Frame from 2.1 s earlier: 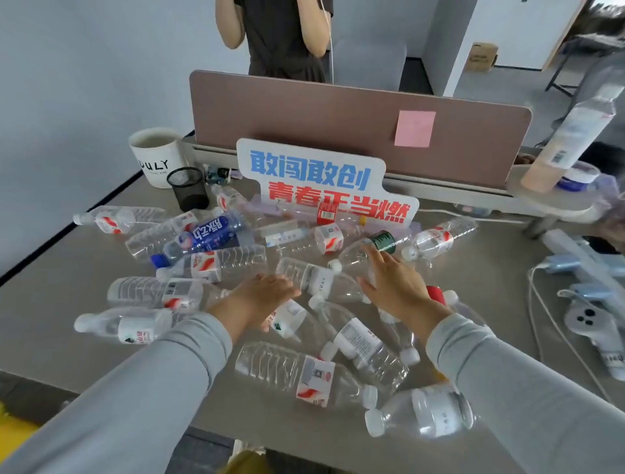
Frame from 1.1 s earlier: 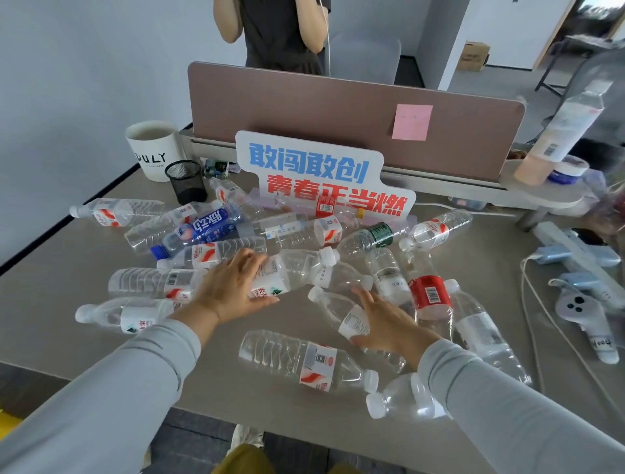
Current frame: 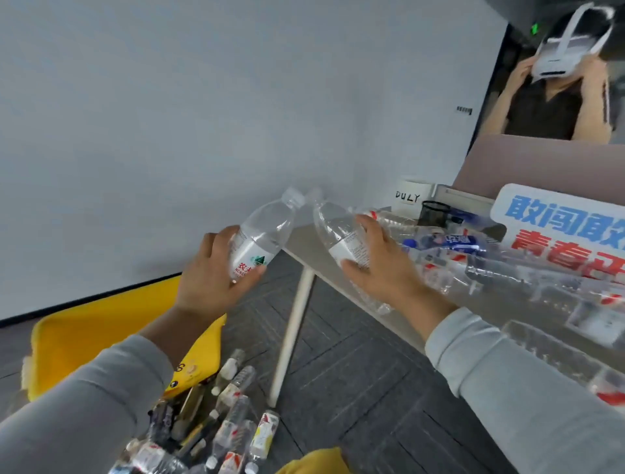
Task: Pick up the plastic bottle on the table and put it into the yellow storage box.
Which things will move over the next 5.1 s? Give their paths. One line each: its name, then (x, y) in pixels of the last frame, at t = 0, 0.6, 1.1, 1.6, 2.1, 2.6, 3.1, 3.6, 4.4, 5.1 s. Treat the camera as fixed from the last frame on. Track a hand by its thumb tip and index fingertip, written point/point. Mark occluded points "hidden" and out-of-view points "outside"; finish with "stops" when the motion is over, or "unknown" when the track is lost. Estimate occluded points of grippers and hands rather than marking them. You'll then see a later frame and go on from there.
clear bottle with white label and green mountain logo: (256, 244) (71, 300) (65, 306) (135, 282) hidden hidden hidden hidden hidden hidden
clear bottle with white printed label: (349, 251) (197, 287) (174, 317) (174, 317) (174, 317) hidden hidden hidden hidden hidden
clear ribbed bottle with red and white label: (576, 376) (576, 376) (576, 376) (576, 376) (576, 376) (576, 376) (576, 376) (576, 376) (549, 337) (312, 238)
wide clear bottle with white label and cap: outside outside outside outside outside outside outside outside outside (409, 271)
left hand: (261, 266)/(235, 228) (83, 317)/(43, 298) (76, 320)/(37, 308) (134, 266)/(105, 240) (156, 283)/(144, 265) (270, 275)/(266, 257) (411, 294)/(408, 270) (567, 385)/(590, 328) (547, 364)/(558, 295) (310, 265)/(295, 220)
right hand: (342, 258)/(355, 211) (175, 297)/(191, 260) (164, 278)/(169, 256) (188, 270)/(193, 250) (213, 277)/(216, 254) (327, 278)/(330, 253) (493, 311)/(498, 280) outside outside (368, 246)/(378, 218)

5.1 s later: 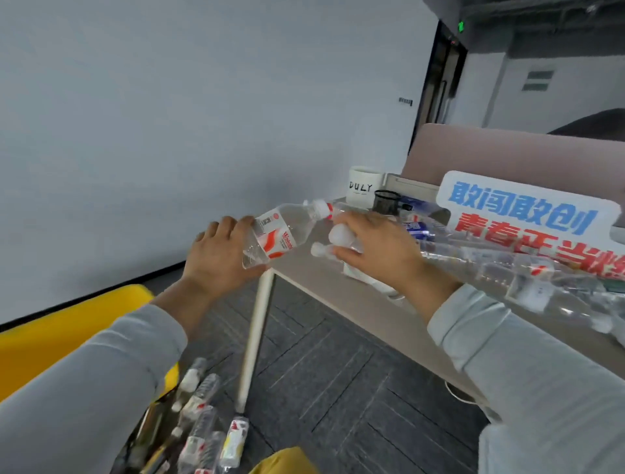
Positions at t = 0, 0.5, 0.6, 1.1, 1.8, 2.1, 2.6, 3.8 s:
clear ribbed bottle with red and white label: (268, 237) (59, 267) (27, 278) outside (3, 279) (61, 324) hidden hidden
wide clear bottle with white label and cap: (369, 266) (174, 274) (149, 282) (32, 260) (52, 336) hidden hidden hidden
left hand: (267, 267)/(247, 220) (72, 298)/(32, 258) (40, 310)/outside outside (6, 302)/outside (61, 306)/(40, 281) (149, 274)/(141, 256) (526, 306)/(526, 277)
right hand: (327, 243)/(335, 213) (133, 259)/(147, 237) (102, 267)/(121, 246) (31, 257)/(49, 242) (102, 285)/(105, 267) (126, 287)/(128, 269) (198, 271)/(198, 250) outside

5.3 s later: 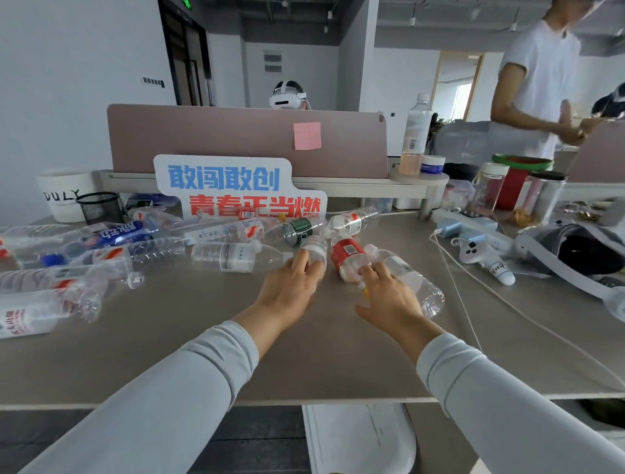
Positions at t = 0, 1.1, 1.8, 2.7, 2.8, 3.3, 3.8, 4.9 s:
slim clear bottle with white label: (312, 253) outside hidden hidden hidden hidden hidden hidden
bottle with red label and yellow cap: (351, 259) (47, 244) outside outside stops
left hand: (305, 291)/(312, 265) outside unknown
right hand: (359, 302)/(363, 269) outside unknown

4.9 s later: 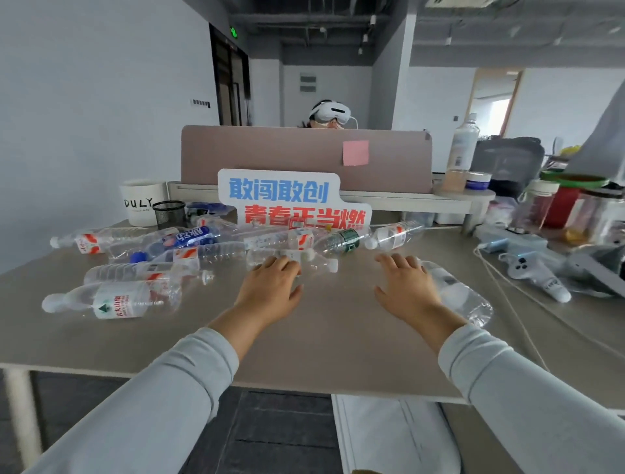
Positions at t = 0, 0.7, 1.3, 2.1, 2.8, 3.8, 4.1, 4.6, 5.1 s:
clear bottle with narrow white label: (289, 260) (289, 260) (292, 264) (16, 260) hidden outside hidden hidden hidden
tall clear bottle with white label: (453, 292) (432, 274) (352, 225) (95, 212) outside hidden hidden hidden hidden
left hand: (303, 281)/(300, 267) (329, 279)/(327, 252) (295, 282)/(296, 243) (22, 295)/outside unknown
right hand: (375, 283)/(378, 254) (427, 291)/(443, 259) (353, 251)/(366, 224) (127, 238)/(138, 205) outside outside outside (40, 286)/(31, 255) (192, 257)/(189, 233)

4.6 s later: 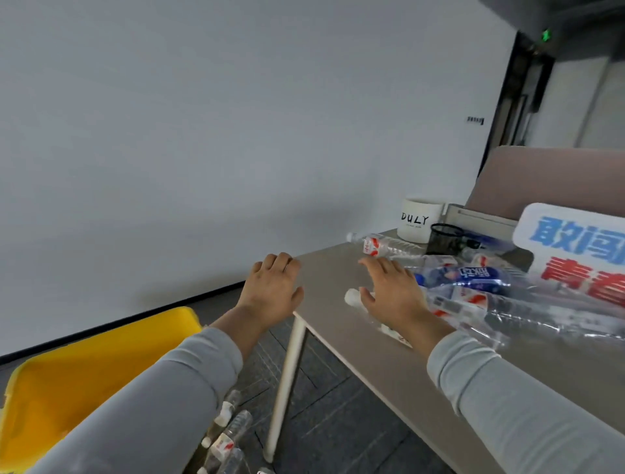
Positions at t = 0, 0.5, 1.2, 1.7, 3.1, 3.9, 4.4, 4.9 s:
clear bottle with white label and green mountain logo: (393, 326) (393, 326) (395, 293) (360, 285) (68, 324) hidden hidden hidden
clear ribbed bottle with red and white label: (444, 312) (444, 312) (456, 326) (433, 319) (135, 364) (135, 364) hidden hidden
left hand: (304, 281)/(301, 258) (404, 321)/(426, 283) (394, 324)/(398, 270) (356, 315)/(351, 270) (66, 339)/(44, 312) (128, 313)/(129, 301) (270, 287)/(266, 285) (441, 310)/(440, 291)
right hand: (359, 284)/(361, 255) (506, 317)/(508, 285) (477, 325)/(478, 290) (439, 341)/(443, 300) (153, 313)/(149, 292) (201, 306)/(199, 285) (337, 296)/(336, 273) (535, 335)/(536, 306)

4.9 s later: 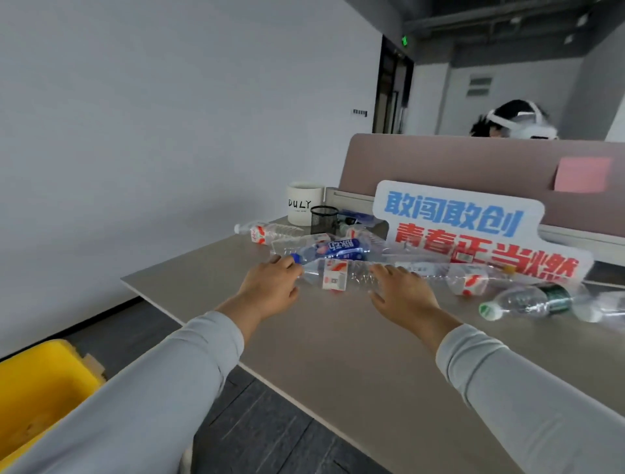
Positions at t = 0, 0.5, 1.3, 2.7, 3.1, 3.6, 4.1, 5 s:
clear ribbed bottle with red and white label: (347, 276) (355, 273) (402, 267) outside outside outside outside hidden
clear bottle with dark green label: (539, 300) (539, 300) (549, 296) (78, 284) outside outside outside hidden
left hand: (299, 281)/(300, 265) (358, 288)/(368, 247) (406, 284)/(409, 236) outside outside outside outside (184, 293)/(187, 281)
right hand: (368, 286)/(370, 263) (432, 289)/(431, 267) (482, 299)/(479, 274) (86, 283)/(96, 250) outside outside outside (263, 292)/(265, 269)

